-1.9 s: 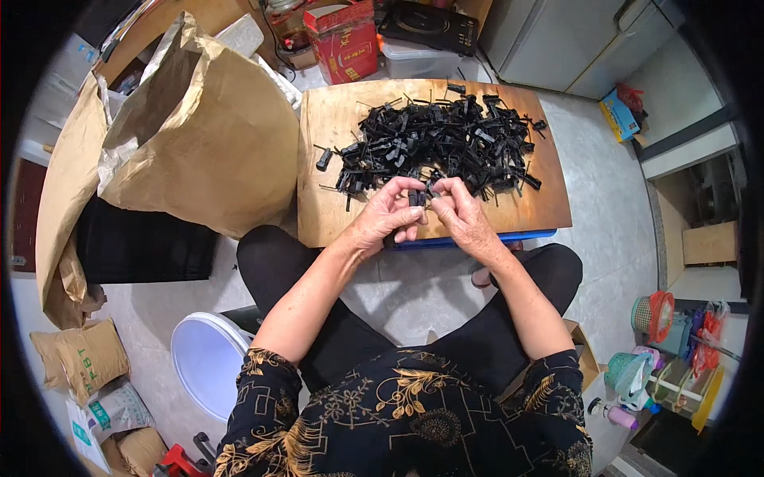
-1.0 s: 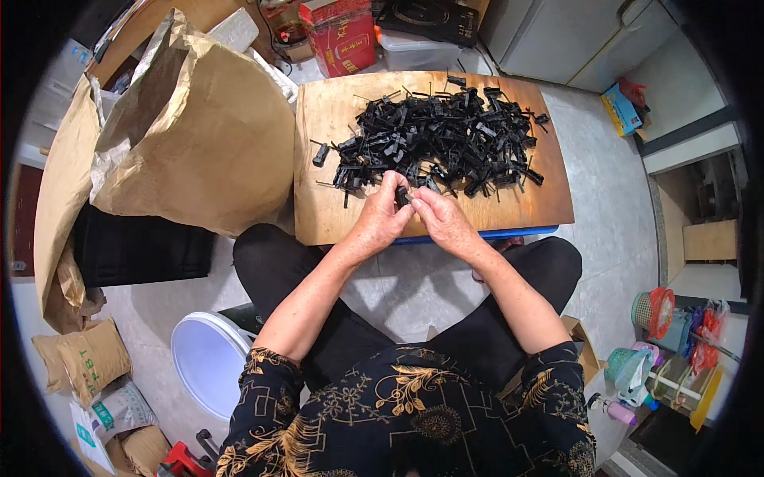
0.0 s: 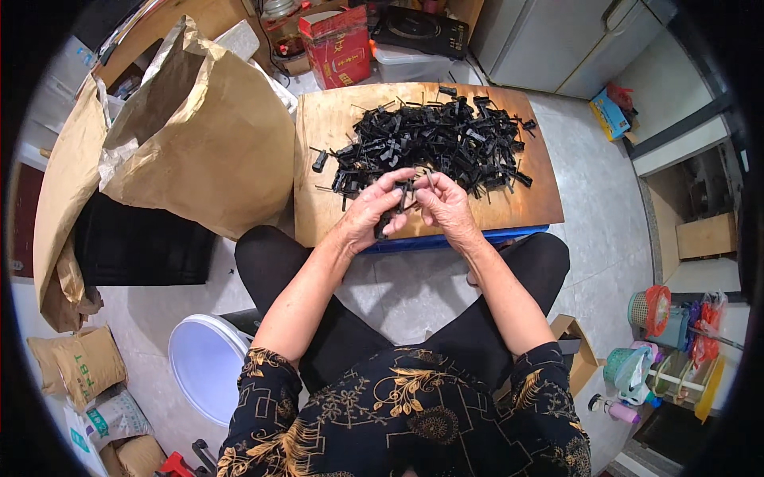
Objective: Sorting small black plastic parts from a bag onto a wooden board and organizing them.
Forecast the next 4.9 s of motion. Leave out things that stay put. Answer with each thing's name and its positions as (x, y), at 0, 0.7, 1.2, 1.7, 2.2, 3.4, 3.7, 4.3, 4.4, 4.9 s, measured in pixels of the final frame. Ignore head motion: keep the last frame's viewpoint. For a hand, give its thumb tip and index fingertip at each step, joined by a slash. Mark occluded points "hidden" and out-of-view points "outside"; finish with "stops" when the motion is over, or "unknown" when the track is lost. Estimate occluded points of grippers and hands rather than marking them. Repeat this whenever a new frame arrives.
small metal blade: (429, 179) (419, 181) (406, 184) (403, 183) (400, 203) (419, 190) (425, 187) (425, 193) (420, 194) (419, 193)
small black plastic part: hidden hidden hidden hidden hidden (516, 156) (427, 208) (408, 183) (411, 185) (412, 190)
left hand: (401, 191)/(411, 173) (414, 204)/(418, 185) (400, 190)/(404, 173) (398, 190)/(402, 171) (333, 216)/(341, 194) (388, 201)/(394, 187) (425, 195)/(438, 200) (413, 191)/(407, 173) (417, 195)/(410, 176) (419, 202)/(410, 187)
right hand: (419, 189)/(415, 189) (411, 187)/(410, 188) (411, 187)/(402, 180) (407, 187)/(400, 175) (410, 206)/(401, 200) (516, 168)/(520, 155) (442, 209)/(434, 188) (433, 197)/(429, 197) (428, 198)/(423, 200) (423, 197)/(419, 204)

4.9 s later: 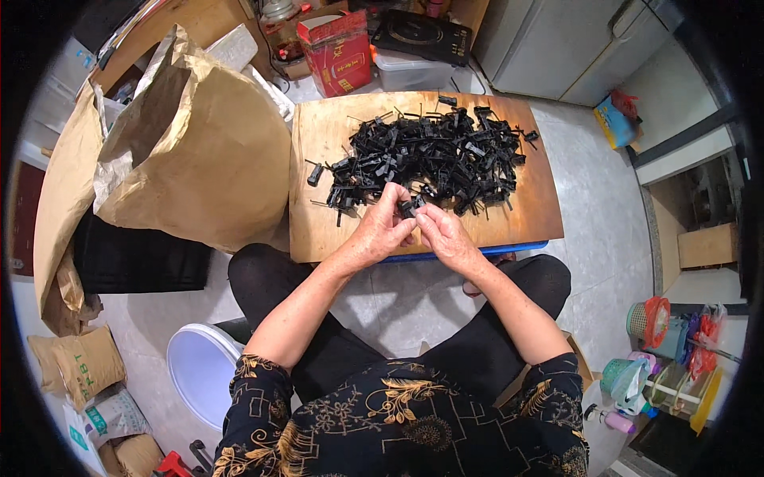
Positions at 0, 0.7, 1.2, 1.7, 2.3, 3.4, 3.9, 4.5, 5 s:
small metal blade: (414, 211) (437, 194) (433, 199) (428, 199) (418, 201) (463, 180) (472, 164) (430, 205) (421, 205)
small black plastic part: (407, 207) (404, 203) (420, 226) (420, 209) (415, 198) (388, 218) hidden hidden hidden
small black plastic part: hidden hidden hidden hidden hidden (461, 186) (457, 168) (424, 223) (409, 205)
left hand: (414, 220)/(406, 204) (401, 197)/(404, 178) (419, 219)/(430, 204) (419, 220)/(426, 200) (414, 209)/(417, 189) (388, 193)/(391, 198) (406, 201)/(405, 195) (434, 247)/(433, 203) (422, 218)/(415, 198)
right hand: (418, 216)/(414, 222) (433, 204)/(429, 205) (429, 216)/(422, 210) (429, 206)/(420, 203) (424, 205)/(416, 193) (461, 188)/(465, 178) (467, 167)/(466, 169) (427, 216)/(423, 218) (425, 209)/(422, 219)

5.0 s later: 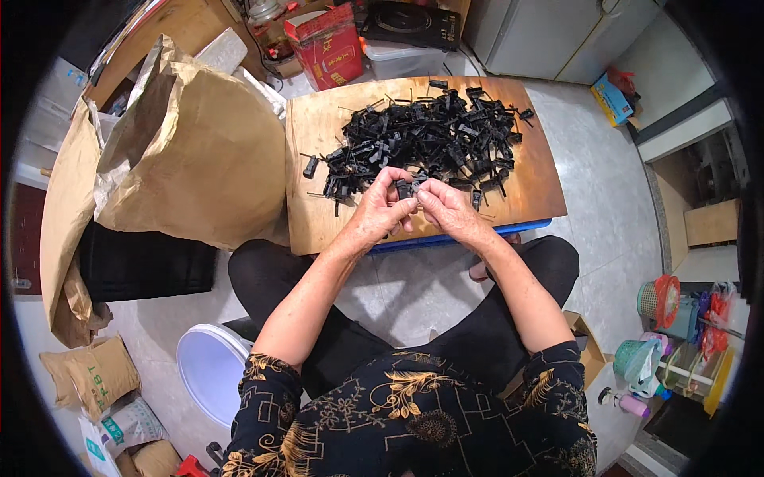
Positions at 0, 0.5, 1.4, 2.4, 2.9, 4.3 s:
small metal blade: (417, 188) (412, 195) (417, 176) (411, 189) (408, 195) (433, 186)
small black plastic part: hidden hidden (380, 213) hidden hidden (390, 232)
small black plastic part: (405, 190) (401, 192) (388, 172) (398, 187) (397, 195) (415, 204)
left hand: (418, 202)/(411, 182) (418, 203)/(409, 187) (402, 179)/(398, 161) (414, 197)/(403, 180) (415, 204)/(403, 188) (416, 198)/(430, 182)
right hand: (420, 192)/(419, 203) (416, 199)/(413, 208) (420, 184)/(413, 183) (415, 195)/(410, 198) (412, 201)/(408, 206) (422, 197)/(413, 193)

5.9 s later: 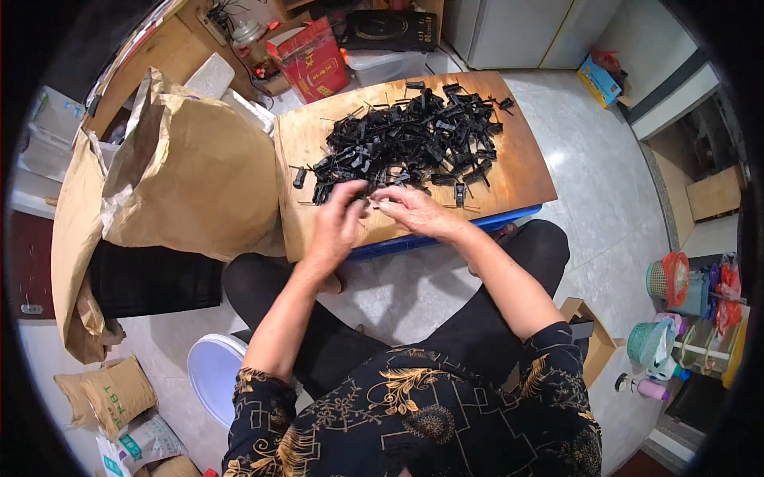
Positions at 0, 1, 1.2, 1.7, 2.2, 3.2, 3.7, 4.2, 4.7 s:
small metal blade: (375, 204) (453, 174) (460, 171) (418, 169) (402, 171) (399, 185) (389, 179) (417, 167) (410, 171)
small black plastic part: (460, 193) (464, 187) (458, 187) (402, 177) (382, 164) (383, 172) (377, 172) (381, 174) (397, 193)
left hand: (357, 202)/(360, 184) (315, 224)/(313, 201) (389, 211)/(391, 184) (419, 203)/(413, 168) (399, 180)/(396, 165) (399, 189)/(394, 176) (389, 185)/(383, 172) (383, 175)/(389, 157) (400, 191)/(415, 176)
right hand: (388, 201)/(382, 194) (462, 190)/(476, 185) (461, 182)/(472, 182) (413, 181)/(414, 188) (407, 172)/(401, 175) (402, 187)/(399, 191) (395, 184)/(394, 185) (412, 175)/(410, 177) (408, 189)/(400, 182)

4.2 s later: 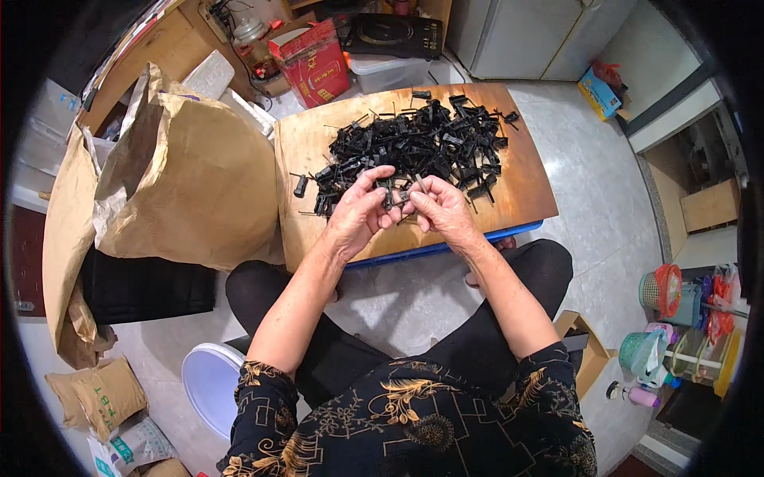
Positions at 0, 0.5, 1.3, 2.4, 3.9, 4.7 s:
small metal blade: (420, 184) (412, 187) (401, 193) (443, 185) (406, 191) (400, 198)
small black plastic part: (388, 196) (403, 216) (394, 189) (370, 196) hidden hidden
small black plastic part: (441, 193) (441, 193) (441, 193) (441, 193) (397, 196) (389, 196)
left hand: (385, 191)/(391, 172) (404, 209)/(418, 194) (393, 198)/(396, 179) (373, 183)/(376, 174) (412, 207)/(402, 186) (407, 207)/(397, 192)
right hand: (415, 192)/(412, 193) (411, 207)/(403, 199) (406, 194)/(396, 188) (444, 200)/(453, 187) (410, 192)/(407, 202) (405, 202)/(403, 214)

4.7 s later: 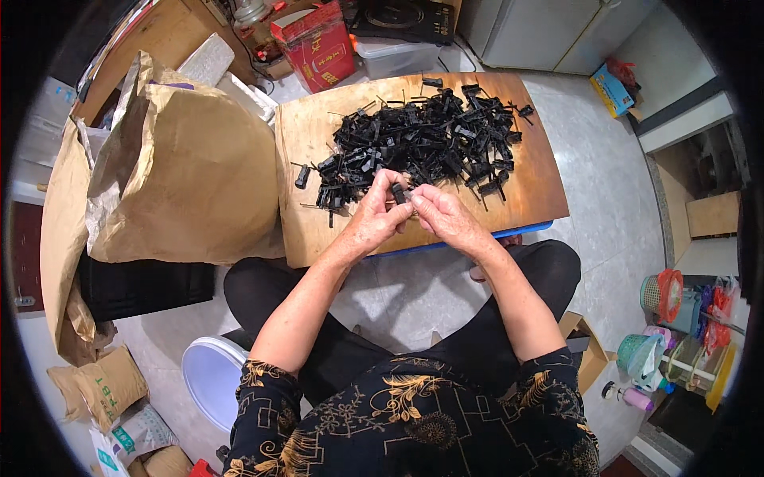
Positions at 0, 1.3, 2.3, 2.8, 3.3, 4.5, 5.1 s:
small metal blade: (408, 194) (422, 181) (423, 179) (408, 185) (406, 185) (486, 160) (437, 173)
small black plastic part: (398, 193) (399, 194) (413, 188) (404, 182) (402, 187) hidden hidden
left hand: (416, 204)/(406, 187) (394, 185)/(404, 164) (411, 198)/(416, 177) (404, 193)/(407, 172) (401, 193)/(404, 171) (249, 279)/(246, 256) (393, 178)/(403, 166)
right hand: (414, 199)/(411, 211) (416, 196)/(412, 196) (422, 189)/(411, 183) (414, 190)/(406, 180) (413, 191)/(403, 176) (485, 168)/(488, 175) (429, 186)/(426, 196)

